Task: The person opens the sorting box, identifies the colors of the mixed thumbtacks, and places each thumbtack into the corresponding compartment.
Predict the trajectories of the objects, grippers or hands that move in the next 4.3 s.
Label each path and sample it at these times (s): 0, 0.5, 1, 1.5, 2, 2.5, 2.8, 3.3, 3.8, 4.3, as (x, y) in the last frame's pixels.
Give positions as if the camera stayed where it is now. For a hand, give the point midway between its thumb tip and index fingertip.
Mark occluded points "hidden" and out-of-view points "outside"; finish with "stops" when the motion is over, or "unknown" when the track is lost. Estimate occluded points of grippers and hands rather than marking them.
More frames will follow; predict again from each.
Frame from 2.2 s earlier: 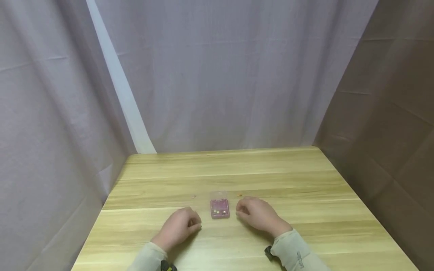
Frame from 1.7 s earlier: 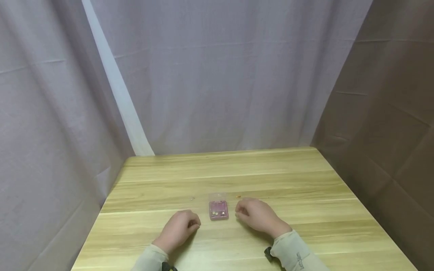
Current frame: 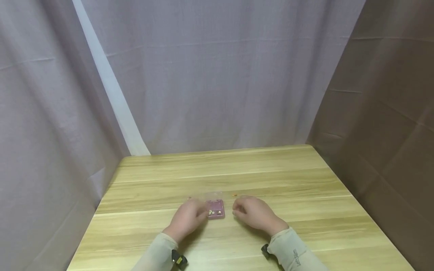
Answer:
orange thumbtack: (235, 195) (235, 195) (235, 195) (236, 194) (235, 194) (228, 198) (222, 201) (219, 202) (218, 202) (221, 205)
left hand: (215, 212) (207, 212) (205, 214) (206, 214) stops
right hand: (240, 211) (243, 203) (244, 195) (243, 194) (242, 195) (235, 200) (230, 203) (226, 203) (226, 203) (234, 201)

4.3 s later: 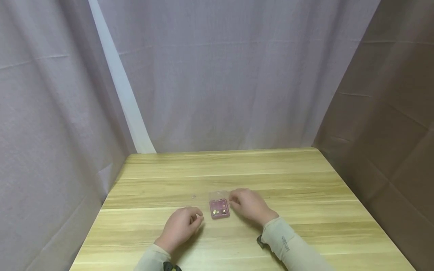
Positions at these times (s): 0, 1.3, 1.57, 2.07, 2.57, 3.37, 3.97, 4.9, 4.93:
orange thumbtack: hidden (238, 195) (235, 196) (233, 197) (229, 198) (224, 201) stops
left hand: (211, 216) (209, 216) (209, 216) (209, 217) (209, 218) (210, 218) (209, 217) (200, 200) (199, 199)
right hand: (237, 202) (244, 195) (243, 196) (241, 198) unknown

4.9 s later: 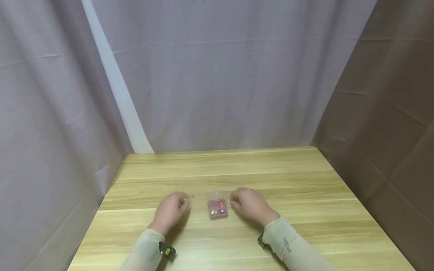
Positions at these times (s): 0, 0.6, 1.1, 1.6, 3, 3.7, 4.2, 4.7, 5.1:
purple thumbtack: (193, 196) (193, 196) (193, 196) (190, 196) (213, 201) stops
left hand: (197, 199) (198, 198) (198, 199) (196, 200) (219, 205) (219, 204) (209, 196) (201, 195) (198, 197)

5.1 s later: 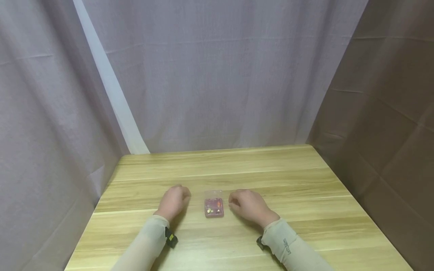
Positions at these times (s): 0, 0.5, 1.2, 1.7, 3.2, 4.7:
left hand: (196, 197) (200, 195) (212, 203) (216, 204) (215, 189) (218, 205)
right hand: (237, 203) (237, 203) (234, 204) (236, 204) (230, 210) (230, 212)

